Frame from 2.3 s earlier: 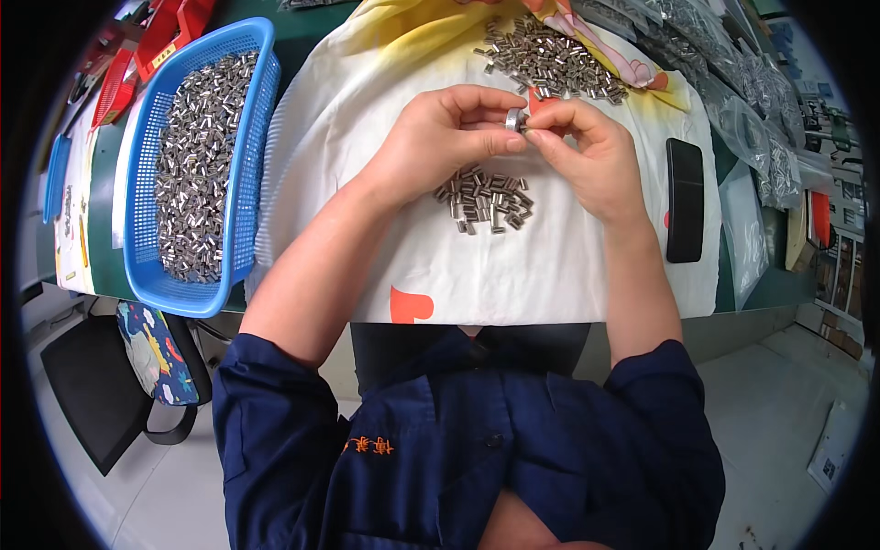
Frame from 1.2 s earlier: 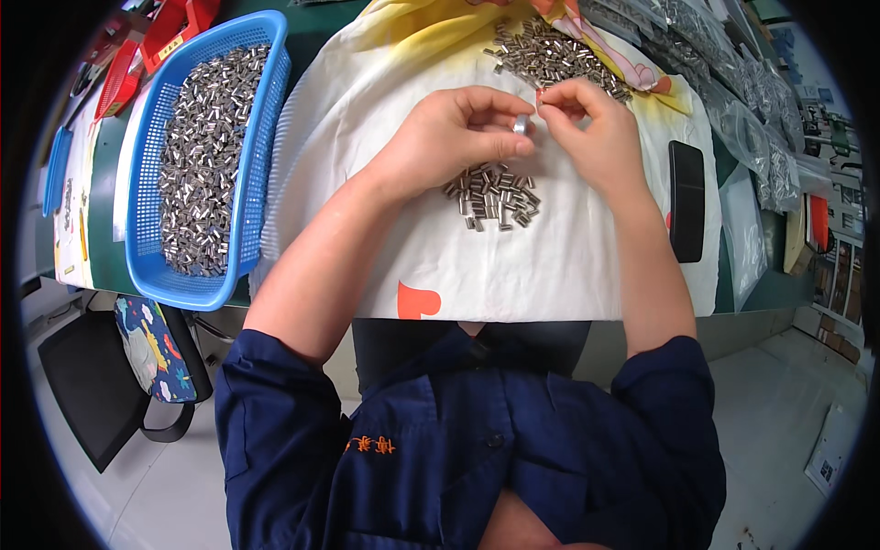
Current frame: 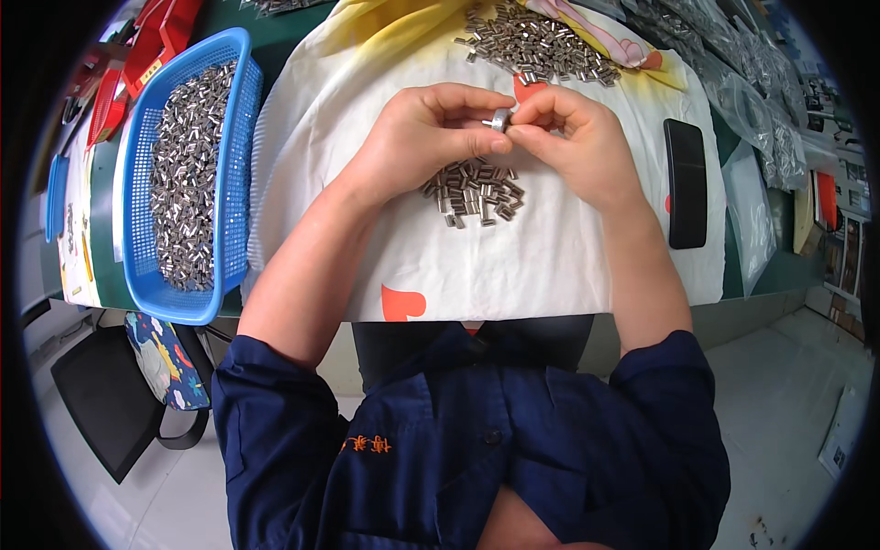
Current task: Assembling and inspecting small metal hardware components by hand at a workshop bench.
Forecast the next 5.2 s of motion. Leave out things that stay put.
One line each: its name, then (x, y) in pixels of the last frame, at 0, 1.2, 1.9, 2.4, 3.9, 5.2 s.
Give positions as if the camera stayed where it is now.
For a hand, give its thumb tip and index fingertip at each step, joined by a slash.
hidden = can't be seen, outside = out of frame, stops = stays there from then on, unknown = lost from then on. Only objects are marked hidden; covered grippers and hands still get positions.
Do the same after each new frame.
silver metal ring gauge: (500, 120) (495, 109) (501, 129) (506, 134) (515, 157) (496, 111)
small metal cylinder: hidden (504, 113) (482, 131) hidden hidden hidden
left hand: (502, 141)/(505, 107) (497, 129)/(497, 99) (507, 150)/(511, 120) (501, 160)/(513, 127) (507, 182)/(519, 148) (497, 129)/(496, 98)
right hand: (512, 131)/(518, 122) (514, 121)/(510, 111) (520, 121)/(523, 110) (519, 90)/(527, 91) (520, 73)/(511, 64) (518, 124)/(518, 113)

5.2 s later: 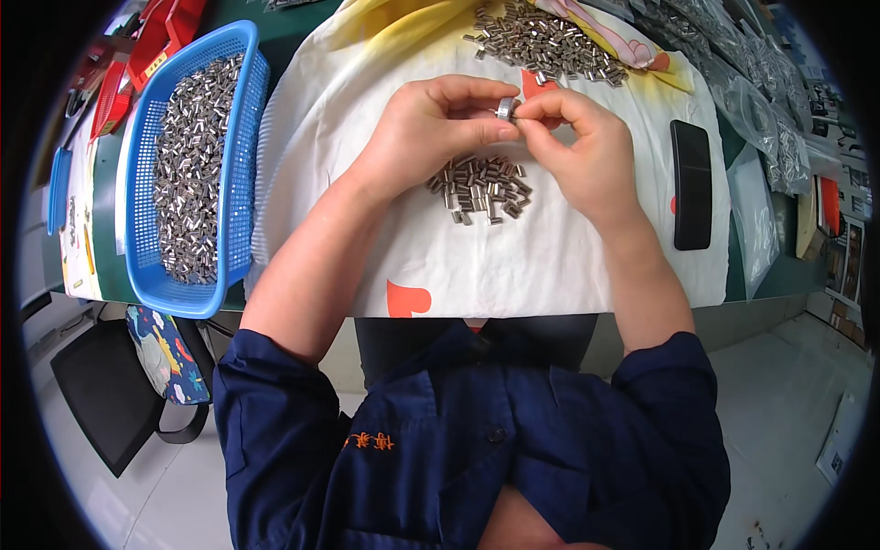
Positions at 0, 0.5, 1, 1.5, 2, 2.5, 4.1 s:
silver metal ring gauge: (506, 109) (520, 150) (521, 152) (504, 105) (511, 121) (516, 145) (519, 141)
small metal cylinder: hidden hidden hidden (516, 110) (496, 123) hidden hidden
left hand: (507, 127)/(506, 96) (514, 175)/(532, 140) (511, 174)/(530, 140) (506, 123)/(510, 89) (511, 140)/(508, 105) (507, 168)/(520, 133) (518, 163)/(525, 130)
right hand: (527, 122)/(527, 112) (530, 146)/(532, 119) (549, 92)/(547, 86) (526, 120)/(526, 110) (526, 127)/(530, 117) (554, 90)/(552, 84) (563, 86)/(560, 74)

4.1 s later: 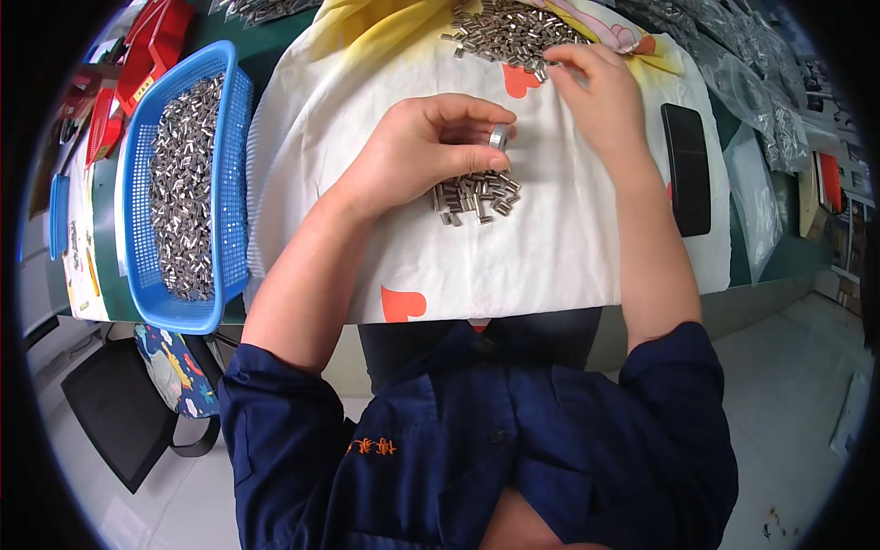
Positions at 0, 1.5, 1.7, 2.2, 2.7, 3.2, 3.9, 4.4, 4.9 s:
silver metal ring gauge: (499, 136) (469, 103) (474, 116) (503, 154) (490, 108) (487, 111) (496, 118) (485, 105) (486, 118)
small metal cylinder: hidden hidden hidden hidden (513, 102) (494, 113) hidden hidden hidden
small metal cylinder: hidden hidden hidden hidden hidden hidden hidden (494, 108) (472, 124)
left hand: (499, 158)/(505, 123) (474, 122)/(474, 93) (476, 131)/(479, 101) (500, 174)/(508, 143) (490, 126)/(492, 92) (492, 128)/(489, 95) (495, 145)/(504, 105) (491, 126)/(487, 94) (493, 139)/(491, 106)
right hand: (542, 76)/(539, 64) (492, 117)/(496, 113) (496, 124)/(499, 118) (556, 74)/(558, 71) (522, 105)/(517, 97) (511, 118)/(511, 108) (536, 80)/(544, 76) (506, 115)/(507, 109) (508, 125)/(509, 111)

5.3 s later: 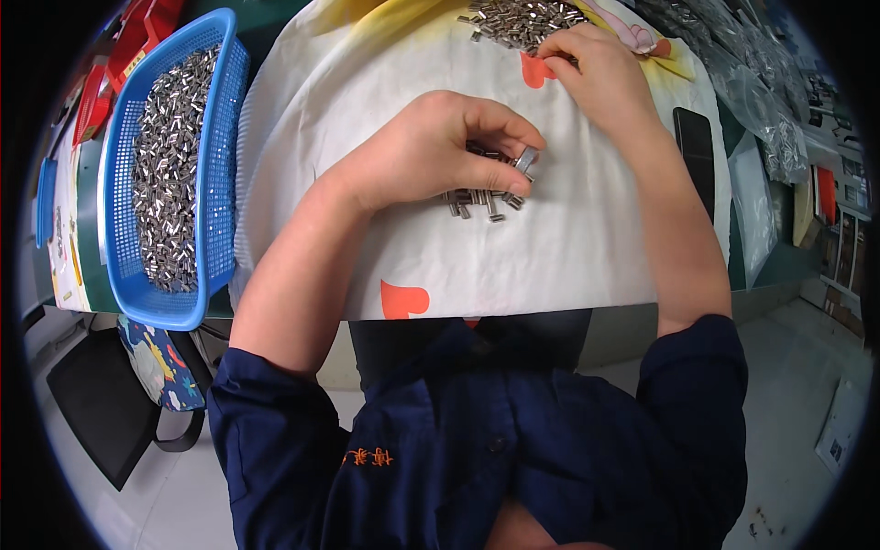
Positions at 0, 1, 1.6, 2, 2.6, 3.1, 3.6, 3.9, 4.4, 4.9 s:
silver metal ring gauge: (527, 161) (506, 97) (504, 99) (506, 117) (524, 183) (508, 103) (509, 100) (509, 108) (515, 125) (512, 104)
small metal cylinder: hidden (517, 101) (490, 98) hidden hidden hidden hidden hidden hidden hidden
small metal cylinder: hidden hidden hidden hidden hidden (557, 78) (495, 102) (519, 111) hidden hidden
left hand: (512, 186)/(529, 149) (509, 118)/(509, 81) (502, 124)/(504, 85) (512, 143)/(516, 105) (508, 210)/(524, 174) (506, 134)/(515, 93) (507, 126)/(510, 84) (513, 129)/(514, 93) (510, 150)/(523, 112) (512, 128)/(516, 87)
right hand: (554, 58)/(550, 48) (529, 110)/(528, 97) (528, 112)/(533, 109) (535, 120)/(532, 102) (526, 53)/(519, 42) (561, 84)/(566, 79) (531, 107)/(535, 103) (532, 120)/(532, 104) (583, 89)/(583, 82) (537, 113)/(532, 106)

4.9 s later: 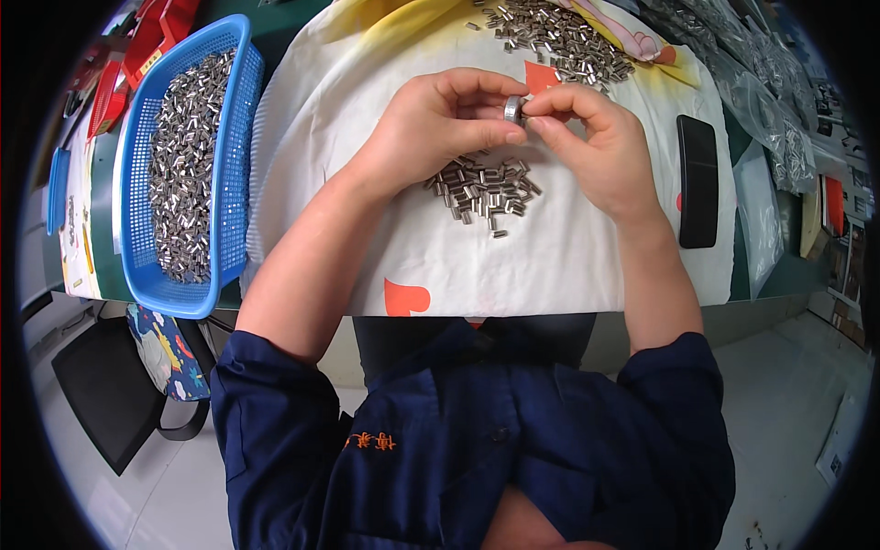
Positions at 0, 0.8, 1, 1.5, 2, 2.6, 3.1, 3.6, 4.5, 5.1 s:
silver metal ring gauge: (514, 110) (518, 136) (506, 133) (509, 108) (508, 110) (509, 123) (508, 109) (515, 112) (521, 136) (511, 106)
small metal cylinder: hidden hidden hidden hidden hidden hidden (526, 110) (499, 111) hidden hidden
small metal cylinder: hidden hidden hidden hidden hidden hidden hidden hidden (566, 73) (543, 96)
left hand: (514, 133)/(520, 94) (514, 160)/(527, 121) (508, 158)/(519, 121) (509, 129)/(514, 92) (514, 131)/(511, 96) (511, 144)/(517, 110) (512, 129)/(513, 94) (519, 133)/(517, 97) (513, 157)/(525, 120) (514, 131)/(516, 96)
right hand: (538, 119)/(534, 112) (586, 88)/(587, 76) (573, 87)/(571, 84) (538, 119)/(531, 110) (533, 121)/(536, 109) (593, 116)/(591, 108) (549, 111)/(537, 105) (532, 121)/(523, 82) (574, 82)/(573, 69) (549, 103)/(546, 94)

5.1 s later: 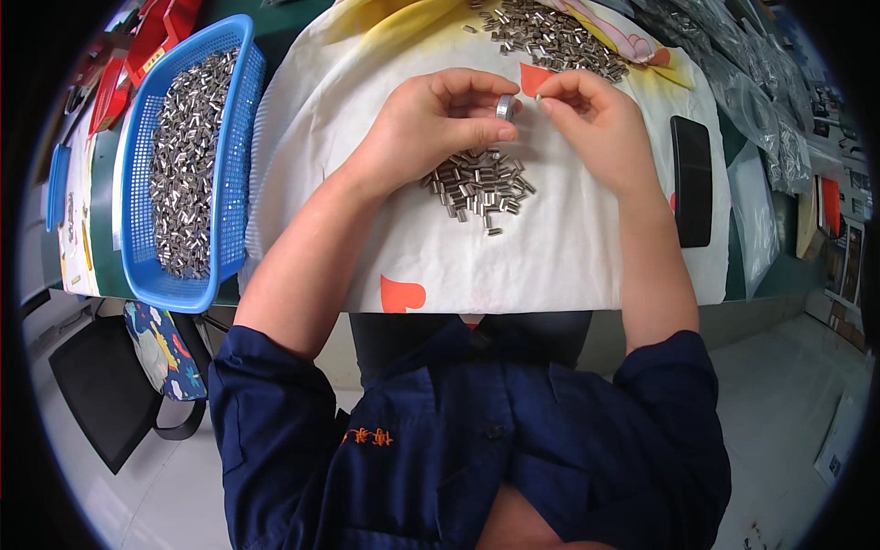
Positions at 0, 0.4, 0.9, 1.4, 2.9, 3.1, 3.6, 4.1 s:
silver metal ring gauge: (506, 107) (508, 109) (513, 129) (506, 109) (516, 129) (513, 129) (504, 105) (501, 106)
small metal cylinder: (538, 98) (494, 111) hidden hidden hidden hidden hidden hidden
small metal cylinder: hidden hidden (573, 81) (540, 97) hidden hidden hidden hidden
small metal cylinder: hidden hidden hidden hidden (543, 66) (538, 73) (514, 109) (490, 110)
left hand: (508, 131)/(511, 98) (512, 131)/(507, 99) (514, 149)/(519, 118) (509, 134)/(511, 98) (508, 153)/(519, 117) (507, 152)/(518, 116) (508, 125)/(508, 92) (507, 130)/(502, 97)
right hand: (544, 104)/(541, 95) (524, 121)/(525, 109) (579, 86)/(575, 71) (545, 105)/(546, 100) (556, 74)/(553, 68) (551, 75)/(548, 67) (522, 120)/(522, 110) (520, 120)/(525, 112)

